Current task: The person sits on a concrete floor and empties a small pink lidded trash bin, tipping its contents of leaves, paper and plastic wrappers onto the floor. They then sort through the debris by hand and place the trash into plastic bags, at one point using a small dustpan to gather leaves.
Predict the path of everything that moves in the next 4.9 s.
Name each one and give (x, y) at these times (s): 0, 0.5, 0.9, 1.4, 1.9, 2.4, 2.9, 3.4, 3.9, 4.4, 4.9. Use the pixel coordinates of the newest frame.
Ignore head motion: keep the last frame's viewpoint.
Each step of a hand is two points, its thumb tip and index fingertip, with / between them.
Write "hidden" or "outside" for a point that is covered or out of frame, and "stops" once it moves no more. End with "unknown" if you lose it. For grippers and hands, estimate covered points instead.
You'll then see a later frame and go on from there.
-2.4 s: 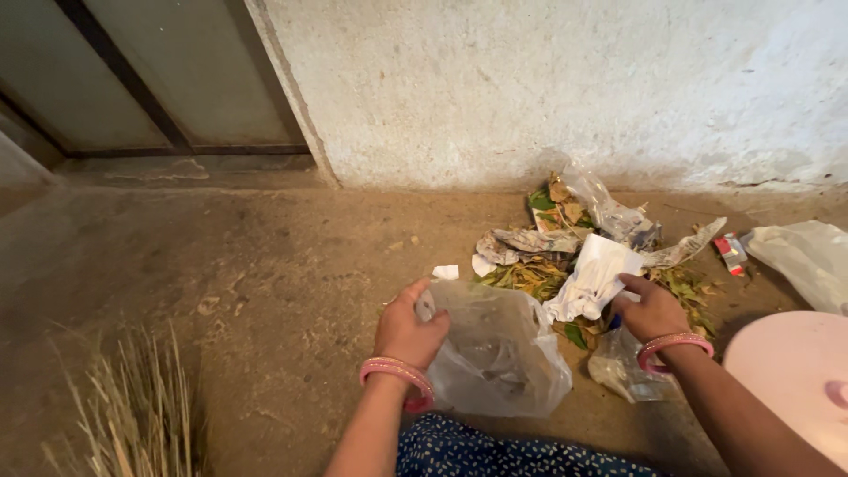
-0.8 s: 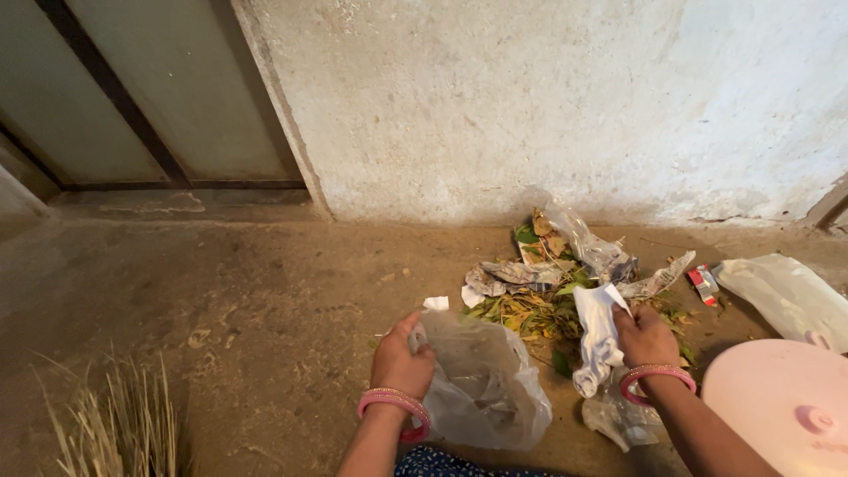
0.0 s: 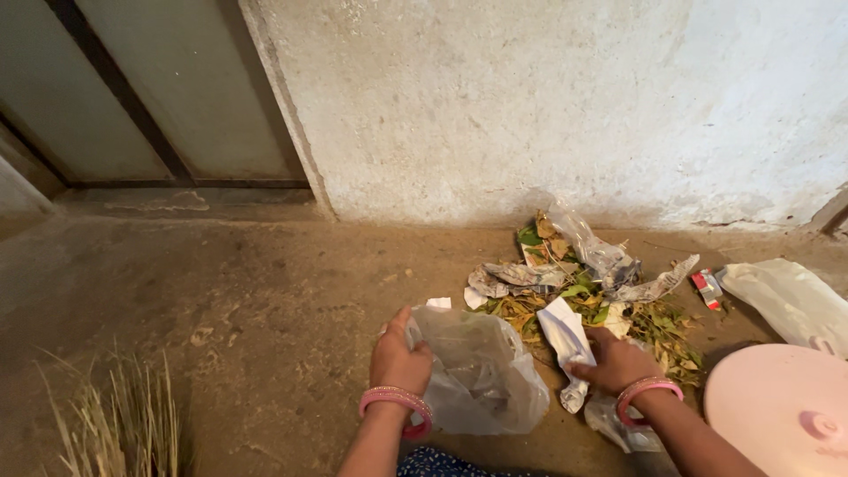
translucent plastic bag: (477, 371) (474, 371) (473, 370) (478, 372) (498, 367) (495, 371) (494, 367) (485, 375) (485, 384) (486, 385) (479, 370)
crumpled white paper: (567, 347) (558, 334) (582, 310) (633, 281) (631, 258) (652, 238) (674, 236) (529, 293) (508, 346) (496, 359) (481, 378)
left hand: (421, 343)/(405, 306) (420, 342)/(403, 306) (418, 343)/(401, 307) (426, 345)/(407, 308) (455, 355)/(431, 308) (452, 356)/(427, 310) (451, 357)/(429, 309) (450, 354)/(430, 305) (442, 349)/(423, 299) (443, 352)/(434, 299) (444, 359)/(435, 301)
right hand: (572, 369)/(590, 333) (576, 358)/(571, 339) (592, 322)/(598, 337) (637, 309)/(634, 306) (648, 291)/(641, 289) (659, 282)/(652, 272) (664, 288)/(671, 276) (539, 335)/(540, 324) (549, 355)/(558, 346) (548, 370)/(544, 352) (523, 403)/(508, 371)

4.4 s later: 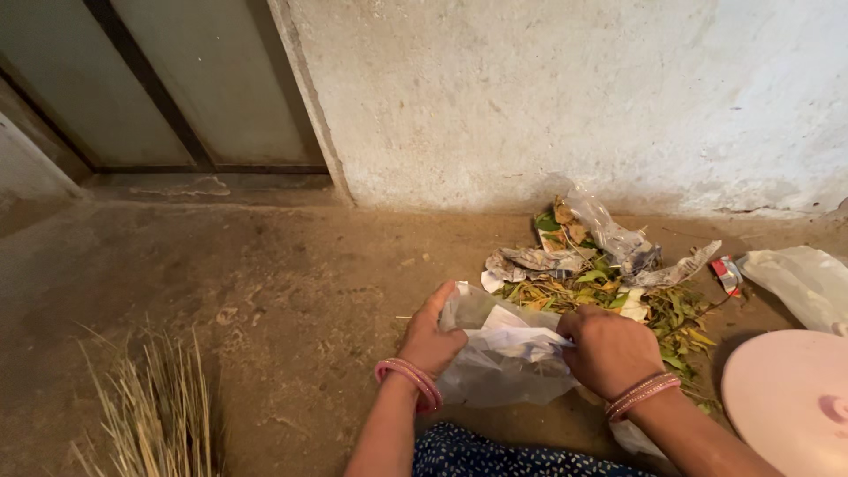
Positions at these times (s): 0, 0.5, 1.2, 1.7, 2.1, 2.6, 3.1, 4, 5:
translucent plastic bag: (504, 366) (496, 351) (480, 331) (488, 330) (505, 343) (507, 336) (507, 338) (506, 343) (502, 343)
crumpled white paper: (514, 341) (499, 359) (473, 348) (485, 340) (494, 352) stops
clear crumpled plastic wrapper: (633, 439) (633, 439) (633, 439) (633, 439) (633, 439) (633, 439) (633, 439) (698, 407) (762, 301)
right hand: (565, 351)/(561, 335) (540, 383)/(525, 353) (506, 386)/(484, 373) (525, 374)/(504, 371) (581, 335)/(555, 323) (656, 363)/(647, 349) (654, 377)/(642, 370) (631, 406)/(670, 406) (702, 317)/(705, 308)

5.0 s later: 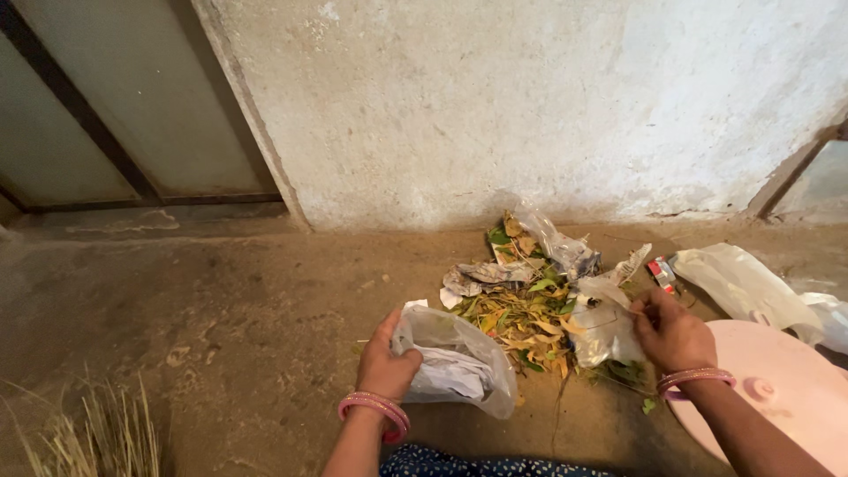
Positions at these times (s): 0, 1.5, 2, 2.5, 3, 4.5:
translucent plastic bag: (453, 359) (452, 359) (448, 361) (453, 373) (433, 369) (448, 357)
clear crumpled plastic wrapper: (604, 326) (574, 338) (527, 307) (410, 337) (367, 347) (402, 380)
right hand: (637, 317)/(639, 308) (598, 323)/(611, 308) (586, 294)/(585, 279) (501, 319)/(501, 306) (448, 347)/(453, 342) (496, 345)/(493, 310)

